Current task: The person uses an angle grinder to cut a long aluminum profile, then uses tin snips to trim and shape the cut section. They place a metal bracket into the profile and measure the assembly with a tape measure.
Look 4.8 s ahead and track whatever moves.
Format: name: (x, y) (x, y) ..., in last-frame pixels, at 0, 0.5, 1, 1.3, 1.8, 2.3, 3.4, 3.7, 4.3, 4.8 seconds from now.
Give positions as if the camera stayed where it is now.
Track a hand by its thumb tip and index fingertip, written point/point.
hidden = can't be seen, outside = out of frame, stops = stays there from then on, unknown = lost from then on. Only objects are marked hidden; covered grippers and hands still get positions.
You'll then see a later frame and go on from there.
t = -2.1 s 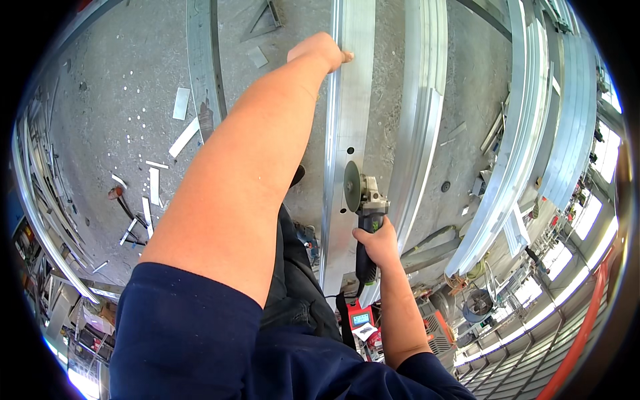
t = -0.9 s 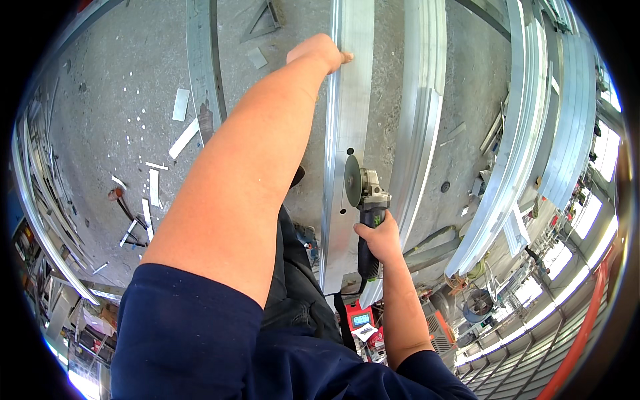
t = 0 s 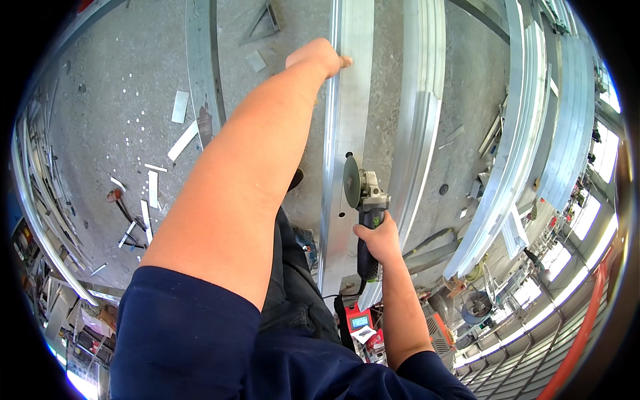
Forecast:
angle grinder: (370, 209) (370, 209) (371, 206) (371, 204) (372, 202) (372, 202) (382, 246) (372, 251) stops

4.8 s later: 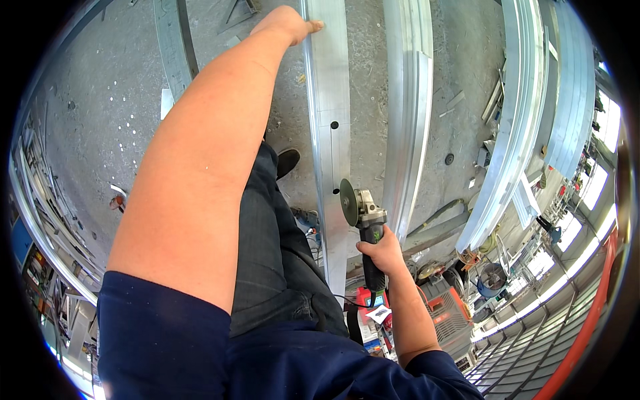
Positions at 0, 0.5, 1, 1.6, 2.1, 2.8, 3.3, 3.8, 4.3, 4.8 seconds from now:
angle grinder: (371, 226) (372, 222) (374, 224) (372, 219) (373, 216) (373, 217) (372, 216) (373, 210) (373, 204) (375, 196)
right hand: (359, 245)/(372, 233) (359, 241)/(373, 229) (362, 243)/(374, 231) (360, 237)/(374, 226) (360, 234)/(374, 223) (360, 235)/(374, 224) (360, 233)/(373, 222) (360, 228)/(373, 217) (361, 224)/(374, 212) (363, 217)/(374, 205)

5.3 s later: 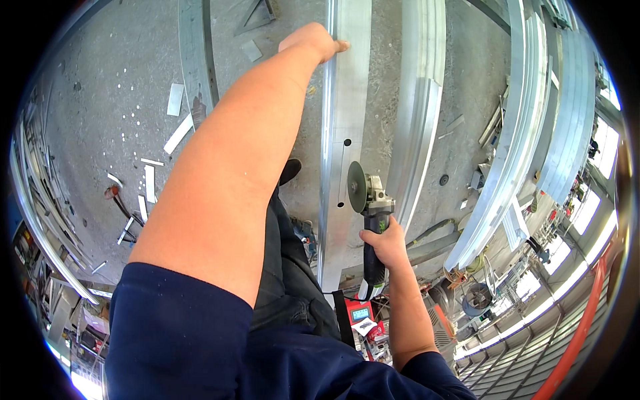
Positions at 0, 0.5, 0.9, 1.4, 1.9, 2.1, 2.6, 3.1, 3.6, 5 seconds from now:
angle grinder: (376, 214) (375, 214) (377, 207) (377, 199) (380, 190) (380, 190) (379, 190) (379, 199) stops
right hand: (363, 232)/(374, 222) (362, 230)/(373, 221) (363, 225)/(376, 214) (364, 216)/(377, 208) (367, 209)/(379, 198) (366, 208)/(378, 198) (366, 209)/(378, 199) (365, 215)/(377, 208) stops

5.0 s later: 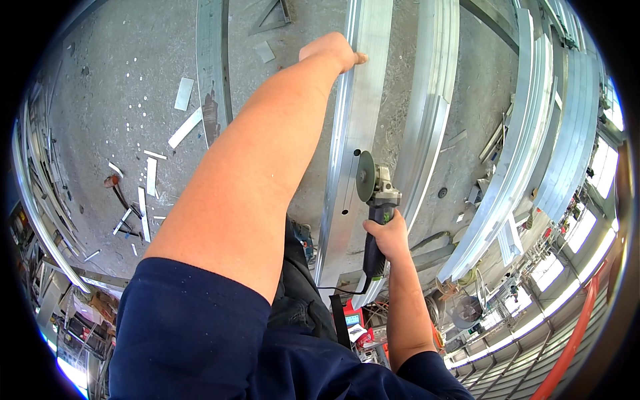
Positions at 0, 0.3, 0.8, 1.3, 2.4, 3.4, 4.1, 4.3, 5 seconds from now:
angle grinder: (381, 206) (380, 209) (379, 212) (376, 215) (374, 225) (370, 233) (380, 278) (371, 288) (367, 273)
long aluminum profile with drilled holes: (353, 153) (353, 152) (353, 152) (354, 153) (355, 150) (354, 151) (341, 144) (330, 137) (330, 146)
left hand: (364, 62)/(339, 59) (365, 62)/(340, 59) (365, 62)/(340, 59) (366, 61)/(340, 58) (366, 60)/(341, 56) (364, 59)/(338, 56) (353, 54)/(320, 45) (369, 63)/(321, 35) (339, 59)/(325, 51)
right hand: (367, 222)/(379, 213) (366, 225)/(378, 216) (364, 228)/(376, 220) (363, 231)/(374, 222) (361, 240)/(373, 233) (359, 250)/(372, 240) (368, 288)/(373, 277) (359, 297)/(362, 285) (358, 282)/(360, 270)

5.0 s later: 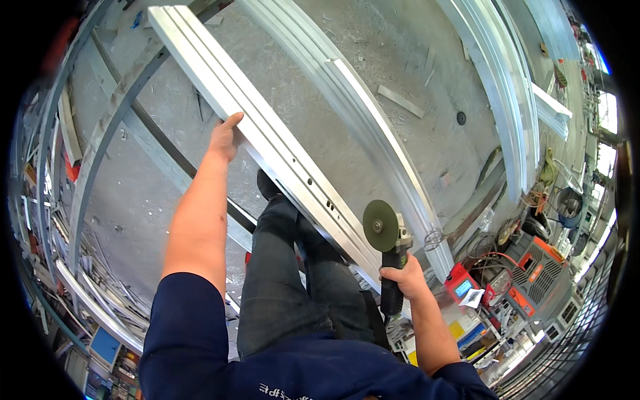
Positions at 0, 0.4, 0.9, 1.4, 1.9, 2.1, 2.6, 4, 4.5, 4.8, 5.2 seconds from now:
angle grinder: (393, 256) (387, 237) (370, 235) (368, 230) (368, 229) stops
long aluminum profile with drilled holes: (296, 172) (300, 177) (309, 173) (315, 172) stops
left hand: (240, 113)/(236, 111) (238, 116)/(231, 122) (243, 117)/(235, 136) stops
right hand: (383, 270)/(389, 255) (378, 254)/(388, 238) (365, 253)/(375, 236) (364, 250)/(377, 231) (364, 249)/(378, 231) (364, 249)/(378, 230) stops

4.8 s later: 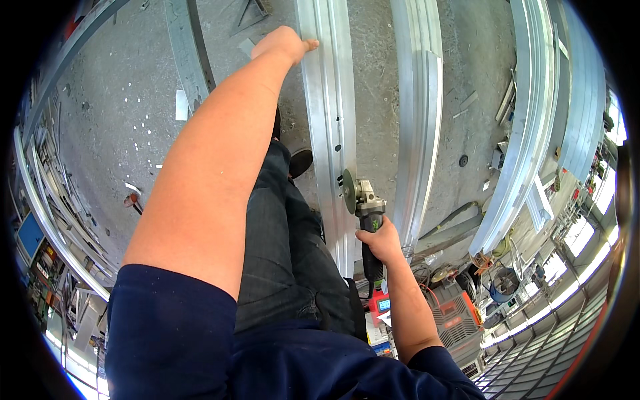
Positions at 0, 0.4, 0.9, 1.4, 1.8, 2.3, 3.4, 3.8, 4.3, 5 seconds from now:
angle grinder: (371, 216) (370, 217) (374, 221) (385, 240) (374, 257) (362, 266) (312, 289) (279, 302) (281, 287) (282, 288)
long aluminum profile with drilled holes: (333, 138) (332, 138) (327, 137) (302, 129) (285, 126) (294, 124) (294, 124) (301, 134) (301, 113) (303, 126)
left hand: (316, 45)/(290, 51) (317, 44)/(290, 54) (313, 45)/(283, 57) (298, 42)/(268, 43) (291, 60)/(265, 61) (306, 279)/(339, 265) (309, 277)/(332, 257) (321, 231)/(353, 224) (315, 222)/(349, 224) (316, 232)/(349, 230)
right hand: (360, 232)/(372, 222) (359, 232)/(373, 222) (361, 235)/(369, 226) (371, 251)/(376, 239) (367, 261)/(366, 253) (356, 259)/(346, 254) (316, 286)/(310, 281) (281, 297)/(276, 295) (286, 282)/(275, 285) (286, 284)/(276, 285)

